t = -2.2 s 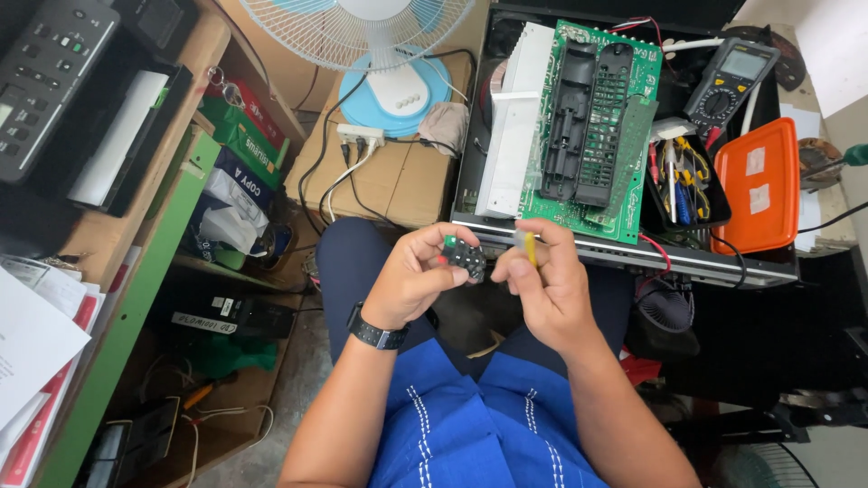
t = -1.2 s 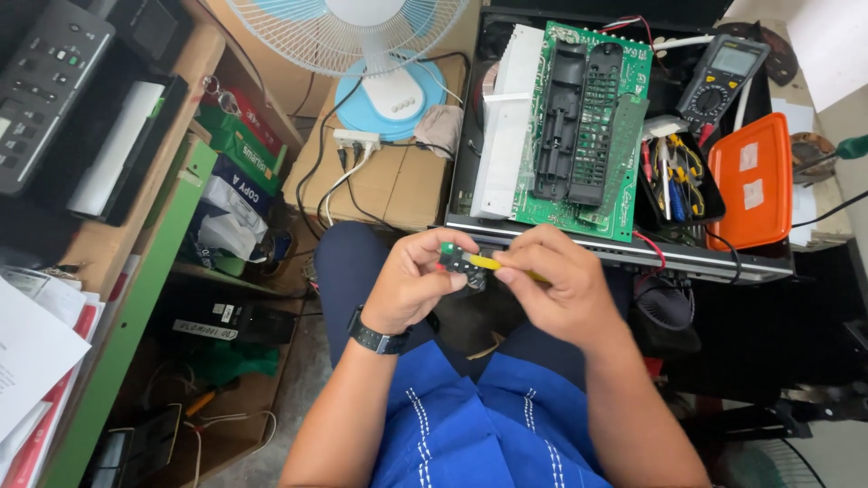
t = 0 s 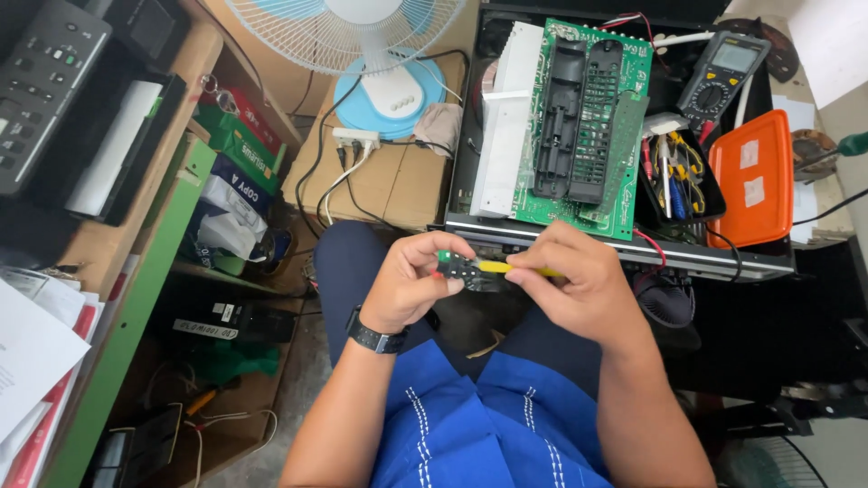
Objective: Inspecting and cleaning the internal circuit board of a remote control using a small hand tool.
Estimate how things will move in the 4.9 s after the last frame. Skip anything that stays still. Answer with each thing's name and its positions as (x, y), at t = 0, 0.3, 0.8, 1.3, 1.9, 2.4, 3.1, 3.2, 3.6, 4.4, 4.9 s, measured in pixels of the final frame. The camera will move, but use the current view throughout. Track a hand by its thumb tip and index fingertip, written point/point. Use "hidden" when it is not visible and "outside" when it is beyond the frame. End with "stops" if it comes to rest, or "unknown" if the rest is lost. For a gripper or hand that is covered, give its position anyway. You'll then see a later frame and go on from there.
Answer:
black rubber remote keypad: (465, 270) (455, 267) (456, 269) (464, 258) (463, 243) (466, 234) (471, 240) (470, 236) (461, 236) (468, 239) (465, 231)
small yellow brush: (517, 270) (517, 262) (506, 267) (496, 262) (500, 261) (490, 252) (501, 250) (501, 249) (517, 247) (514, 235) (489, 244)
left hand: (465, 287)/(469, 254) (457, 280)/(463, 247) (461, 284)/(465, 252) (468, 273)/(473, 238) (469, 261)/(469, 229) (477, 261)/(476, 229) (478, 260)/(479, 231) (471, 255)/(473, 226) (462, 251)/(464, 221) stops
right hand: (507, 268)/(503, 268) (512, 260)/(507, 261) (498, 266)/(493, 266) (494, 261)/(490, 260) (492, 256)/(488, 257) (490, 251)/(486, 250) (500, 249)/(494, 249) (500, 250)/(496, 249) (514, 244)/(511, 245) (511, 232)/(510, 229) (487, 245)/(484, 241)

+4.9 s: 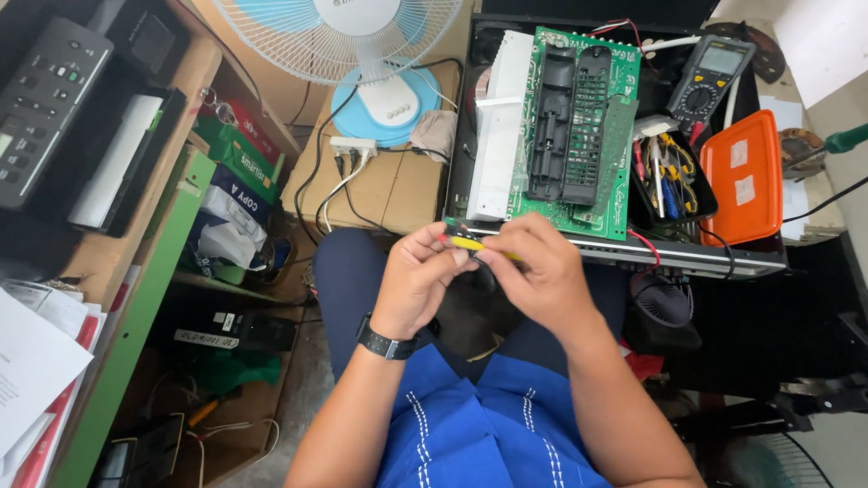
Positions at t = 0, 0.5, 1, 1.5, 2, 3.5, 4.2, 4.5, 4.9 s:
black rubber remote keypad: (464, 237) (467, 243) (473, 271) (484, 267) (478, 246) (467, 255) (470, 251) (470, 251) (468, 258)
small yellow brush: (487, 249) (486, 251) (520, 256) (532, 243) (532, 250) (479, 261) (483, 256) (488, 255) (501, 250)
left hand: (467, 255)/(464, 231) (473, 261)/(468, 235) (452, 266)/(463, 239) (460, 242)/(451, 196) (485, 273)/(473, 214) (462, 266)/(468, 238) (471, 264)/(478, 236) (468, 262)/(474, 232) (462, 264)/(466, 232)
right hand: (485, 250)/(482, 246) (486, 249)/(482, 247) (486, 265)/(482, 239) (491, 257)/(499, 231) (490, 259)/(502, 236) (493, 262)/(486, 262) (496, 258)/(490, 259) (502, 255)/(494, 257) (510, 250)/(505, 252)

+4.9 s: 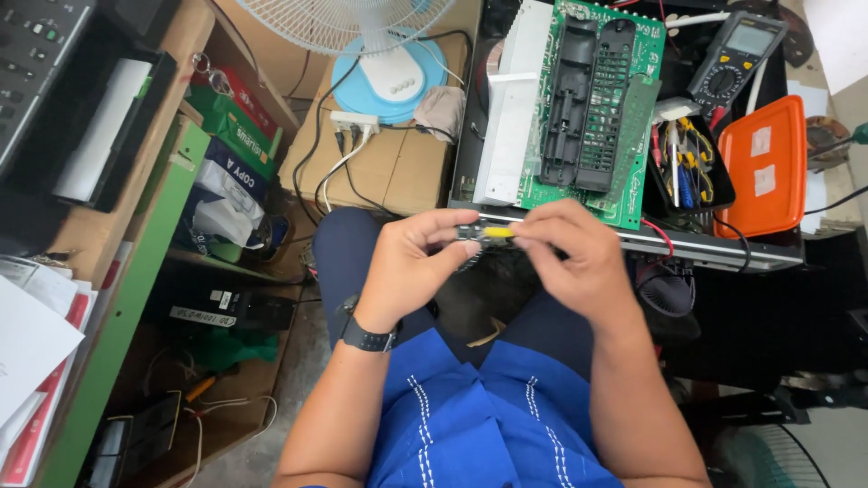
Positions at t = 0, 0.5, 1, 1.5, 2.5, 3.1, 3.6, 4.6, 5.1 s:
black rubber remote keypad: (475, 240) (467, 243) (471, 243) (477, 245) (472, 236) (486, 237) (481, 223) (476, 228) (481, 215)
small yellow brush: (510, 233) (515, 230) (496, 236) (505, 241) (478, 243) (513, 228) (527, 231) (493, 231) (493, 233)
left hand: (468, 247)/(473, 213) (462, 247)/(461, 213) (470, 248)/(469, 215) (469, 254)/(473, 222) (472, 246)/(479, 219) (469, 250)/(477, 220) (472, 241)/(468, 202) (455, 232)/(464, 204) (461, 230)/(462, 196)
right hand: (520, 233)/(515, 236) (522, 234)/(519, 234) (506, 238)/(502, 241) (513, 243)/(506, 246) (497, 242)/(490, 248) (526, 232)/(516, 235) (527, 232)/(524, 221) (505, 241)/(501, 228) (496, 240)/(493, 230)

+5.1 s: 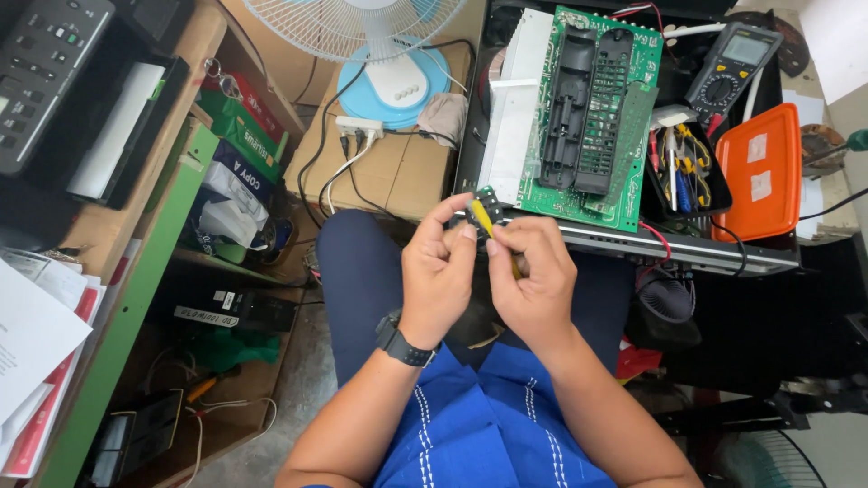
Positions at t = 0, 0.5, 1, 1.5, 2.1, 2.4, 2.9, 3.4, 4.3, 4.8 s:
black rubber remote keypad: (481, 217) (464, 202) (476, 212) (465, 229) (485, 239) (481, 246) (480, 240) (475, 268) (462, 260) (466, 259)
small yellow brush: (492, 233) (479, 242) (481, 217) (500, 213) (512, 206) (504, 216) (515, 219) (510, 248) (515, 233) (489, 252)
left hand: (461, 231)/(463, 198) (451, 222)/(449, 189) (459, 229)/(455, 198) (438, 212)/(436, 185) (470, 242)/(475, 208) (472, 261)/(475, 213) (481, 260)/(476, 209) (472, 315)/(478, 234) (472, 281)/(475, 243) (476, 270)/(478, 239)
right hand: (496, 240)/(493, 230) (484, 250)/(485, 240) (483, 233)/(485, 225) (499, 224)/(510, 211) (505, 221)/(521, 205) (496, 230)/(513, 212) (507, 235)/(523, 213) (504, 265)/(508, 236) (522, 249)/(525, 227) (503, 253)/(495, 252)

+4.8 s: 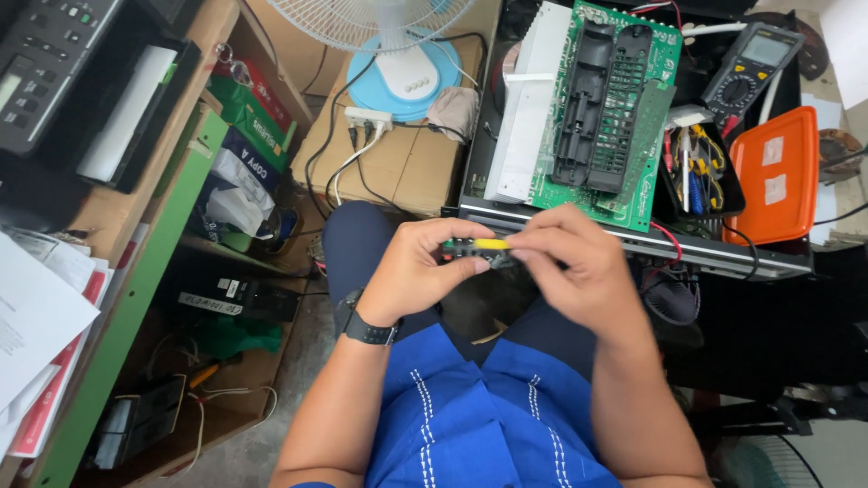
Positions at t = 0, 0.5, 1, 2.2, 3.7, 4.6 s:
small yellow brush: (502, 245) (514, 245) (492, 246) (510, 247) (536, 249) (536, 242)

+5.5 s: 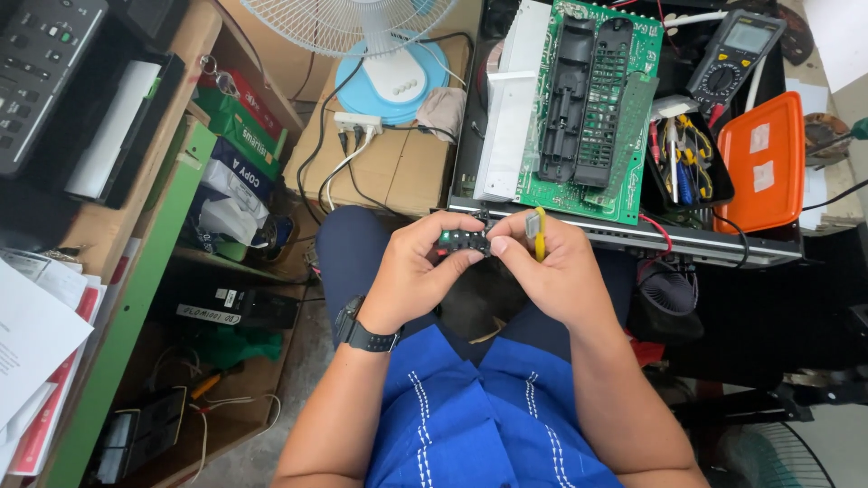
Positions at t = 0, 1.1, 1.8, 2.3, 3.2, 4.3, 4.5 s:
black rubber remote keypad: (469, 240) (468, 245) (478, 243) (472, 239) (449, 213) (447, 216) (463, 220)
small yellow brush: (540, 236) (534, 242) (557, 238) (537, 242) (480, 225) (487, 232) (487, 219)
left hand: (478, 252)/(480, 222) (483, 253)/(482, 241) (470, 260)/(463, 207) (476, 256)/(470, 201) (451, 209)/(440, 189) (451, 210)/(443, 189) (463, 217)/(457, 197)
right hand: (498, 241)/(492, 240) (495, 257)/(496, 243) (524, 222)/(520, 253) (492, 245)/(490, 240) (480, 226)/(473, 205) (491, 234)/(483, 217) (491, 228)/(487, 211)

